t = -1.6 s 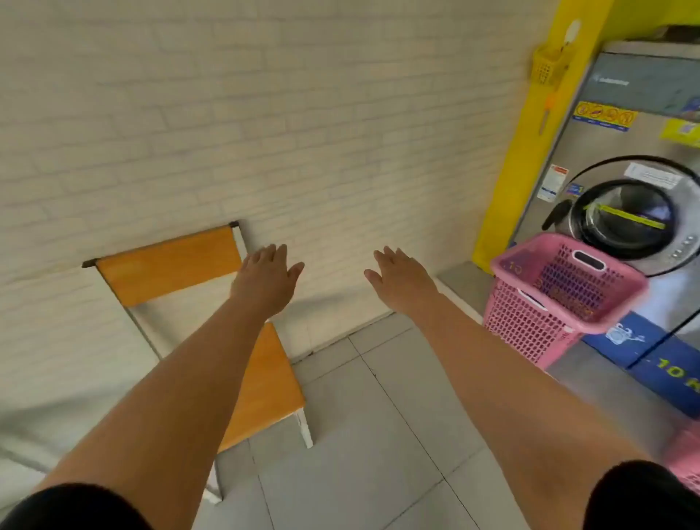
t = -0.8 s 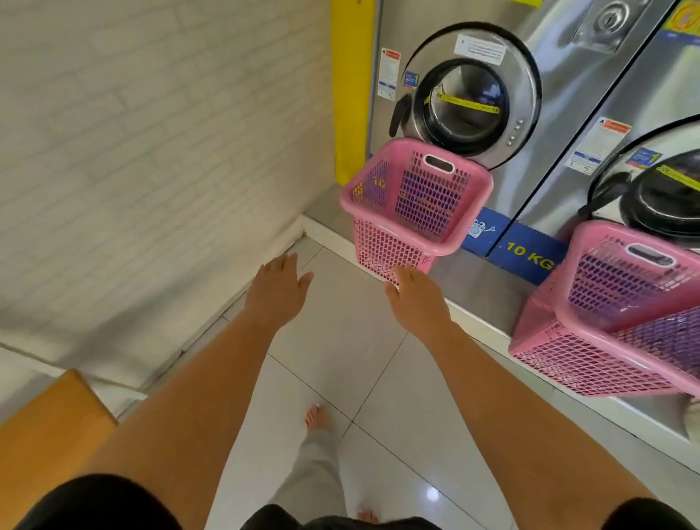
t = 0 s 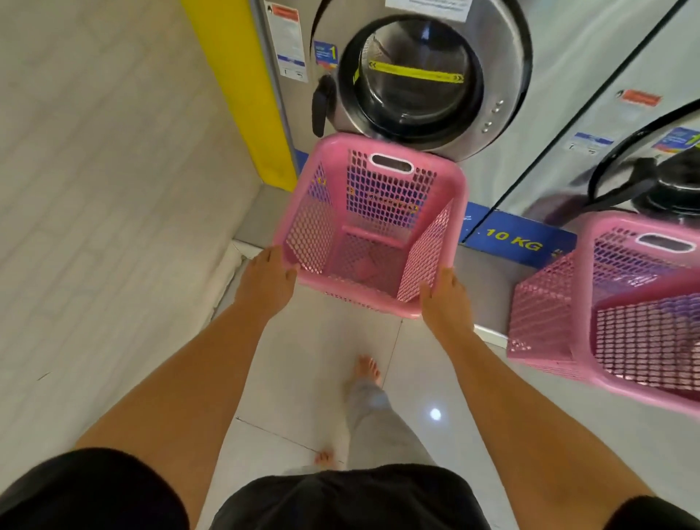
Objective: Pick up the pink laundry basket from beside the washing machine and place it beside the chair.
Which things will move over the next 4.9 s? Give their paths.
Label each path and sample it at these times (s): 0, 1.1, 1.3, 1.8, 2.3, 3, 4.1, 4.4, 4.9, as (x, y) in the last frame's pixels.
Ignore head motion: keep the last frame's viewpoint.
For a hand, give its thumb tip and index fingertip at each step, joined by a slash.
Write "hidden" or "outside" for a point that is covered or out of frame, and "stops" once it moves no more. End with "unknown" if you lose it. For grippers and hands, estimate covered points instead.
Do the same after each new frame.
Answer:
pink square laundry basket: (370, 226) (371, 247) (369, 250) (336, 277) (254, 359) (209, 459) (202, 439) (171, 436) (171, 436)
left hand: (293, 267)/(279, 252) (299, 216)/(308, 185) (292, 218)/(303, 189) (234, 273)/(236, 238) (103, 480)/(88, 435) outside outside outside outside/(115, 523)
right hand: (425, 285)/(442, 274) (438, 250)/(447, 218) (440, 250)/(447, 217) (415, 259)/(411, 219) (307, 344)/(286, 305) (188, 432)/(151, 415) (173, 422)/(148, 404) (182, 448)/(165, 422) (249, 469)/(244, 431)

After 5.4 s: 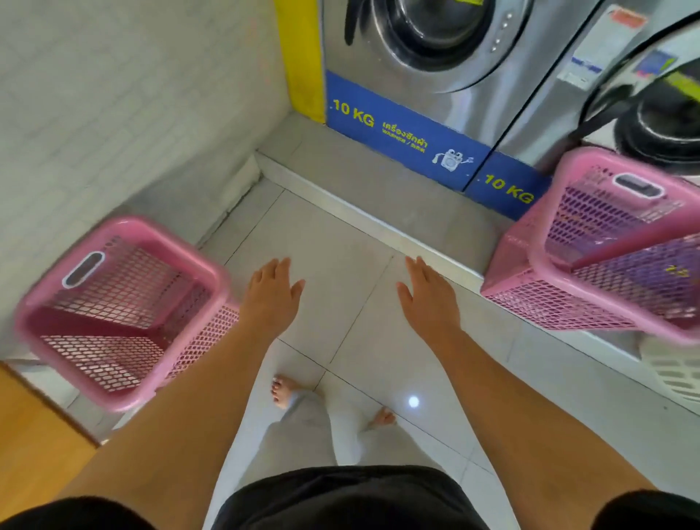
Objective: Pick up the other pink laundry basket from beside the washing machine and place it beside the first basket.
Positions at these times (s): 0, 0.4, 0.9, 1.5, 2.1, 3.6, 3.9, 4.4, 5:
pink square laundry basket: (602, 246) (602, 246) (602, 246) (602, 246) (597, 247) (285, 297) (150, 330) (38, 287) (104, 296)
left hand: (301, 279)/(284, 257) (438, 274)/(421, 250) (536, 223)/(522, 204) (577, 222)/(560, 200) (547, 215)/(560, 188) (169, 441)/(135, 386) outside outside outside
right hand: (401, 284)/(411, 258) (545, 317)/(558, 298) (639, 287)/(652, 281) outside (687, 285)/(694, 256) (414, 261)/(393, 223) (299, 267)/(262, 231) (136, 208)/(88, 177) (130, 223)/(100, 208)

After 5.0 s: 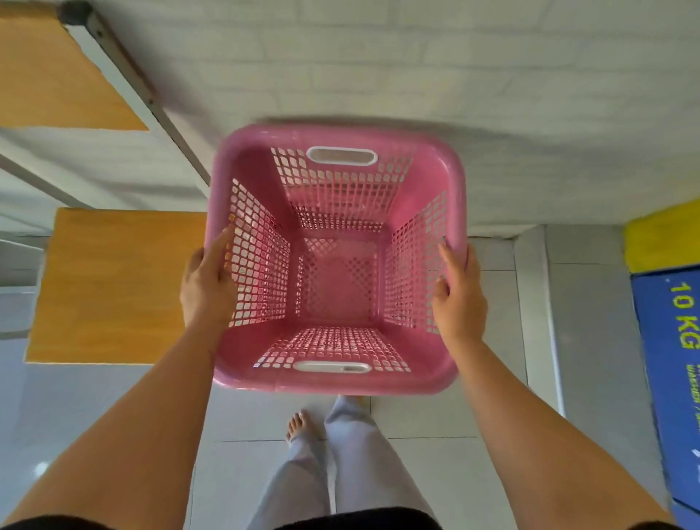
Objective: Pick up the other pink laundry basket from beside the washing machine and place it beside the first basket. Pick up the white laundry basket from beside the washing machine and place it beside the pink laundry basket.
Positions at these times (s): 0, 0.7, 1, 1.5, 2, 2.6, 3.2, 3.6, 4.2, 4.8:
pink square laundry basket: (338, 262) (340, 272) stops
left hand: (224, 269)/(228, 227) (274, 295)/(266, 262) (288, 289)/(270, 265) (308, 340)/(296, 299) outside/(478, 506) outside outside outside outside outside
right hand: (443, 282)/(441, 245) (409, 306)/(416, 269) (402, 302)/(415, 271) (437, 401)/(465, 368) outside outside outside outside outside outside

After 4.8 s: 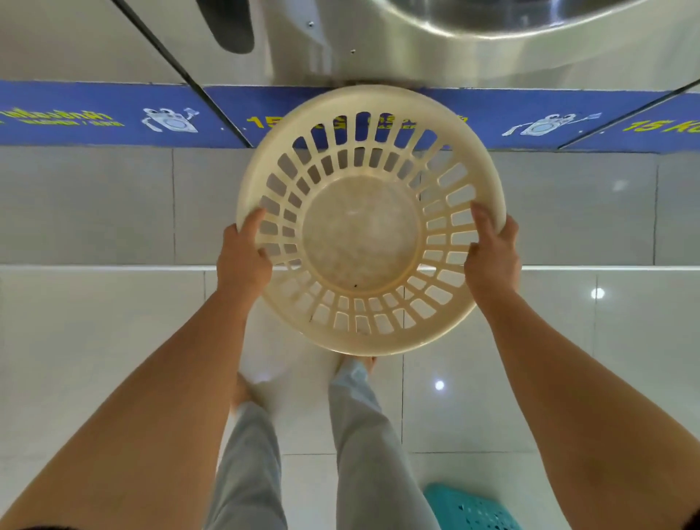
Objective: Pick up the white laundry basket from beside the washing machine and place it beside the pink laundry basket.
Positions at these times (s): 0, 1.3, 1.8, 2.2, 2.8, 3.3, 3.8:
white round laundry basket: (369, 222) outside outside outside outside outside outside
left hand: (262, 243)/(259, 206) outside outside outside outside outside outside
right hand: (477, 238)/(482, 207) outside outside outside outside outside outside

